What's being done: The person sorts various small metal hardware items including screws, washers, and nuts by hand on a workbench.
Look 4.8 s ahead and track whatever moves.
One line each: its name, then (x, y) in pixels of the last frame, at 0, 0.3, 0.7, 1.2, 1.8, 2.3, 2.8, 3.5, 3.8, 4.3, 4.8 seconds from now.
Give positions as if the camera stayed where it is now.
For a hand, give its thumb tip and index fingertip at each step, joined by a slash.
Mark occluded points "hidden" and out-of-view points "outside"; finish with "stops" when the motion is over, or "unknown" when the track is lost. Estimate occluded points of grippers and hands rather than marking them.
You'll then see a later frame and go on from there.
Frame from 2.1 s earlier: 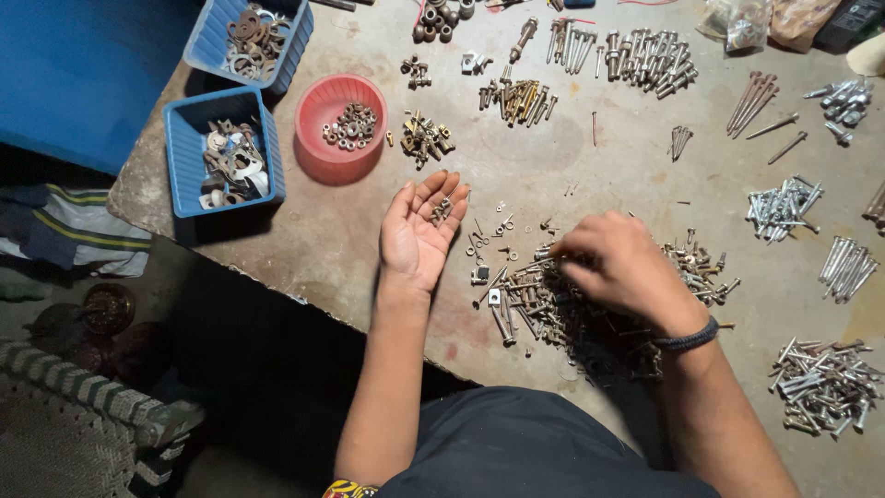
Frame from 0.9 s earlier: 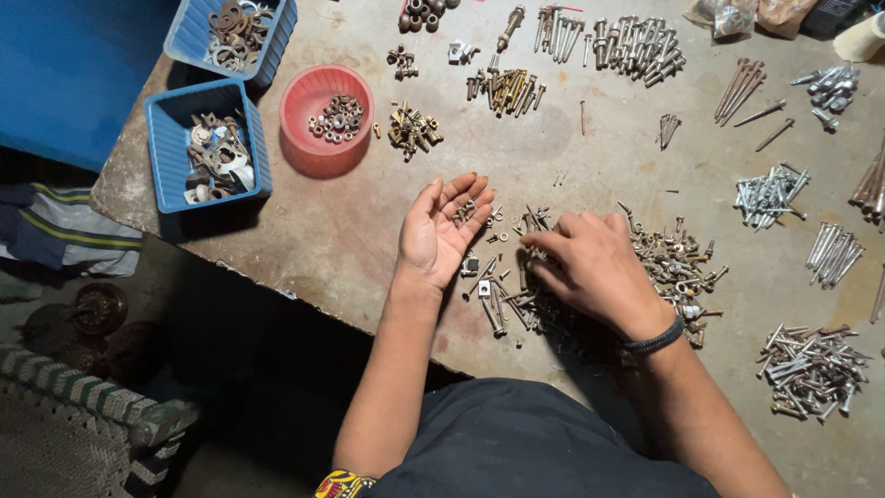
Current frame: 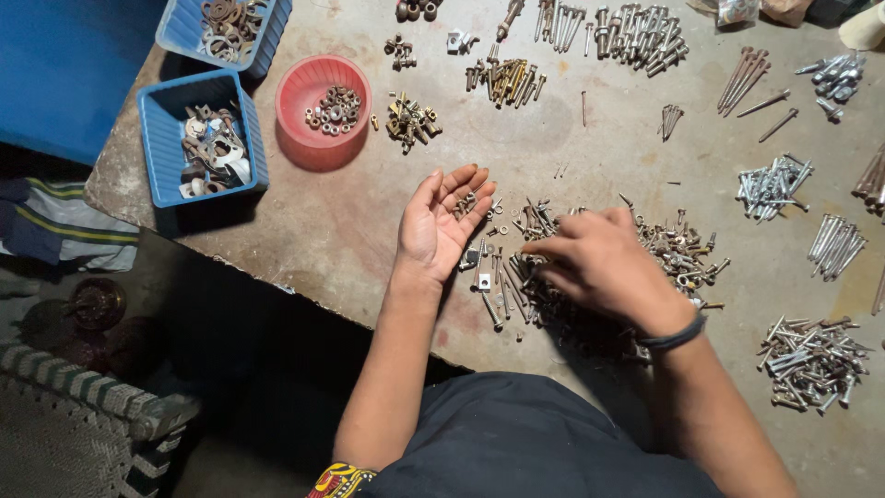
handful of small screws: (465, 203) (469, 202) (471, 203) (476, 203) stops
left hand: (435, 172)/(470, 170) (442, 169)/(477, 169) (443, 170)/(478, 170) (449, 169)/(484, 169) (457, 170)/(495, 173) (452, 172)/(492, 175) (453, 172)/(493, 175) (447, 170)/(490, 173) (444, 169)/(487, 170) (439, 171)/(482, 170) (447, 170)/(489, 171)
right hand: (547, 276)/(528, 253) (559, 307)/(538, 290) (563, 307)/(533, 283) (563, 289)/(530, 256) (573, 266)/(547, 233) (542, 254)/(547, 247) (539, 259)/(534, 246) (575, 239)/(573, 214) (579, 232)/(577, 218) (577, 245)/(573, 232) (548, 218)/(549, 205)

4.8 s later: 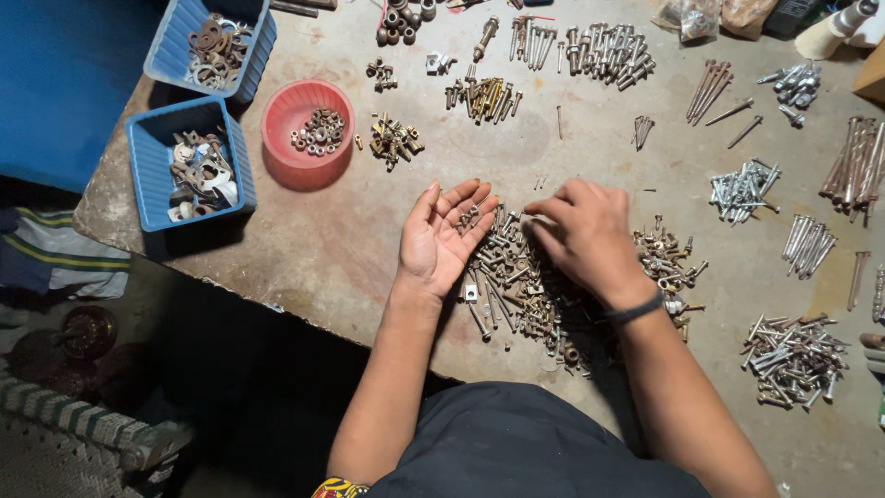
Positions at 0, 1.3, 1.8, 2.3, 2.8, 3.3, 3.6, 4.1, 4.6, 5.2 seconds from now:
handful of small screws: (467, 216) (471, 215) (476, 217) (502, 230) (483, 227) (473, 221) (472, 221) (484, 227) stops
left hand: (432, 185)/(473, 184) (437, 183)/(478, 182) (442, 186)/(484, 185) (475, 195)/(514, 196) (452, 192)/(494, 192) (440, 191)/(482, 190) (438, 191)/(479, 189) (453, 194)/(496, 195) (455, 193)/(501, 196) (447, 191)/(494, 193)
right hand: (531, 227)/(530, 215) (557, 268)/(533, 258) (537, 264)/(549, 263) (530, 229)/(527, 220) (536, 248)/(543, 244) (528, 257)/(530, 244) (534, 254)/(542, 248) (544, 240)/(546, 215) (548, 280)/(547, 268) (544, 314)/(531, 293)

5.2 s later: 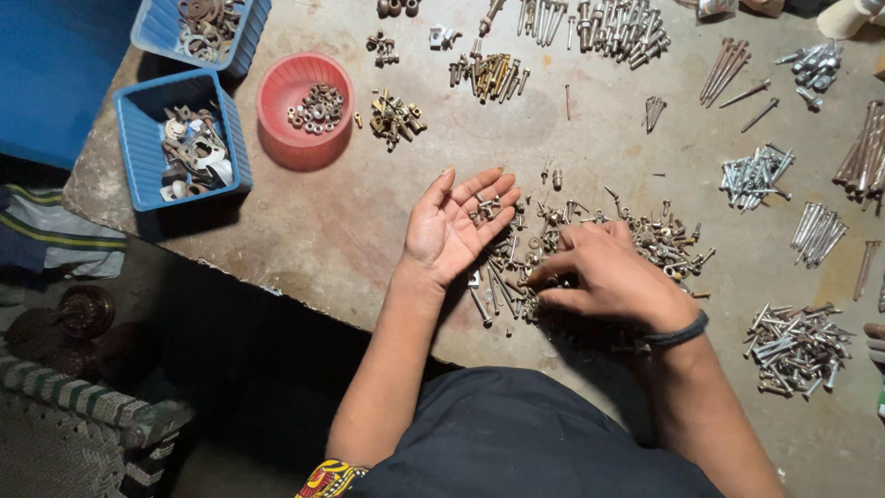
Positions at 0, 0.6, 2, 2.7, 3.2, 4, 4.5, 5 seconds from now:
left hand: (448, 170)/(497, 173) (438, 170)/(485, 171) (437, 171)/(484, 172) (443, 171)/(488, 171) (442, 170)/(489, 170) (469, 180)/(509, 178) (450, 174)/(490, 172) (449, 171)/(491, 172)
right hand: (546, 299)/(533, 277) (553, 261)/(548, 243) (555, 272)/(537, 257) (557, 326)/(533, 310) (557, 302)/(539, 285) (521, 209)/(521, 190) (553, 259)/(538, 244) (561, 283)/(539, 265)

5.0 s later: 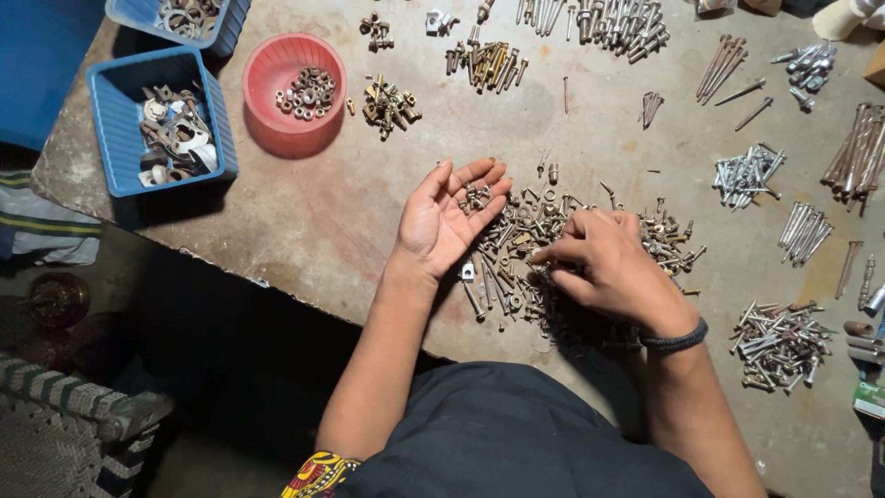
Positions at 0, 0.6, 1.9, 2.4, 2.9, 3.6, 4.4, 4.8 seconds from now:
right hand: (556, 278)/(536, 259) (521, 270)/(525, 257) (553, 252)/(530, 228) (567, 257)/(546, 237) (575, 257)/(561, 241) (572, 261)/(551, 239) (569, 255)/(545, 223) (564, 257)/(545, 229)

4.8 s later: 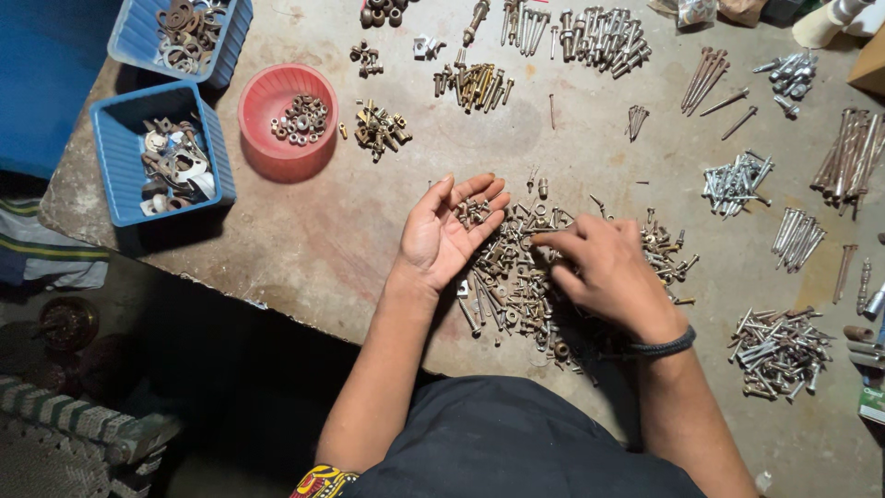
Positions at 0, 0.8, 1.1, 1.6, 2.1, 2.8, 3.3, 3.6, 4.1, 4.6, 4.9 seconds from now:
handful of small screws: (472, 213) (471, 212) (471, 210) (472, 208) (473, 208) (469, 210) (468, 210) (472, 209) (482, 216) (504, 134) (509, 115)
left hand: (447, 179)/(488, 179) (445, 176)/(487, 177) (445, 175)/(487, 177) (449, 174)/(489, 176) (447, 172)/(489, 176) (446, 175)/(485, 178) (443, 177)/(484, 177) (445, 175)/(487, 177) (459, 185)/(497, 186) (485, 98)/(515, 99) (516, 26)/(530, 30)
right hand: (555, 267)/(536, 241) (533, 268)/(505, 249) (559, 264)/(538, 238) (576, 250)/(559, 217) (569, 239)/(563, 214) (559, 289)/(543, 277) (534, 244)/(539, 237) (572, 212)/(574, 204) (560, 194)/(554, 175) (510, 142)/(509, 123) (523, 91)/(515, 84)

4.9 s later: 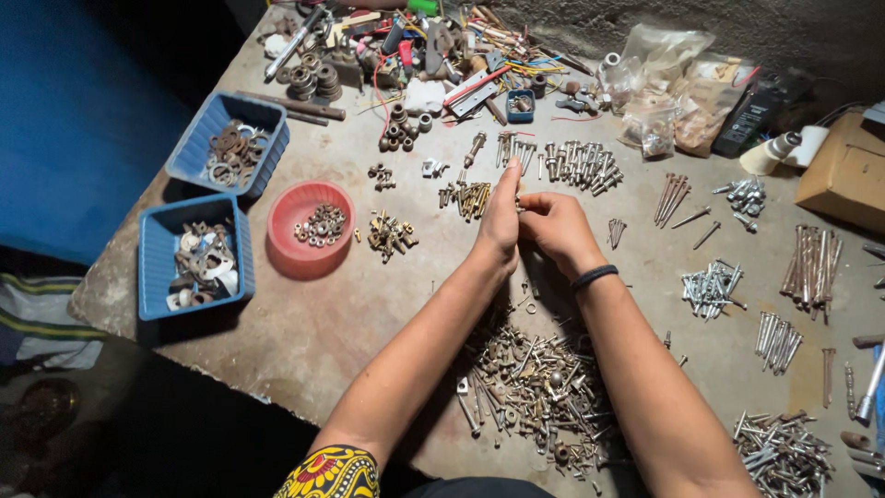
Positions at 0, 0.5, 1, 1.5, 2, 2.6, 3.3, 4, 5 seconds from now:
handful of small screws: (505, 232) (509, 208) stops
left hand: (509, 167)/(521, 167) (496, 165)/(515, 171) (490, 195)/(492, 197) (494, 242)/(494, 219) (501, 224)/(488, 214) (521, 303)/(514, 288) (513, 323)/(510, 311) (548, 248)/(545, 236) (586, 233)/(592, 225)
right hand: (517, 215)/(510, 208) (541, 211)/(526, 198) (521, 210)/(518, 189) (564, 218)/(566, 203) (551, 219)/(552, 213) (558, 300)/(553, 290) (535, 226)/(535, 218) (568, 230)/(576, 232) (607, 235)/(612, 233)

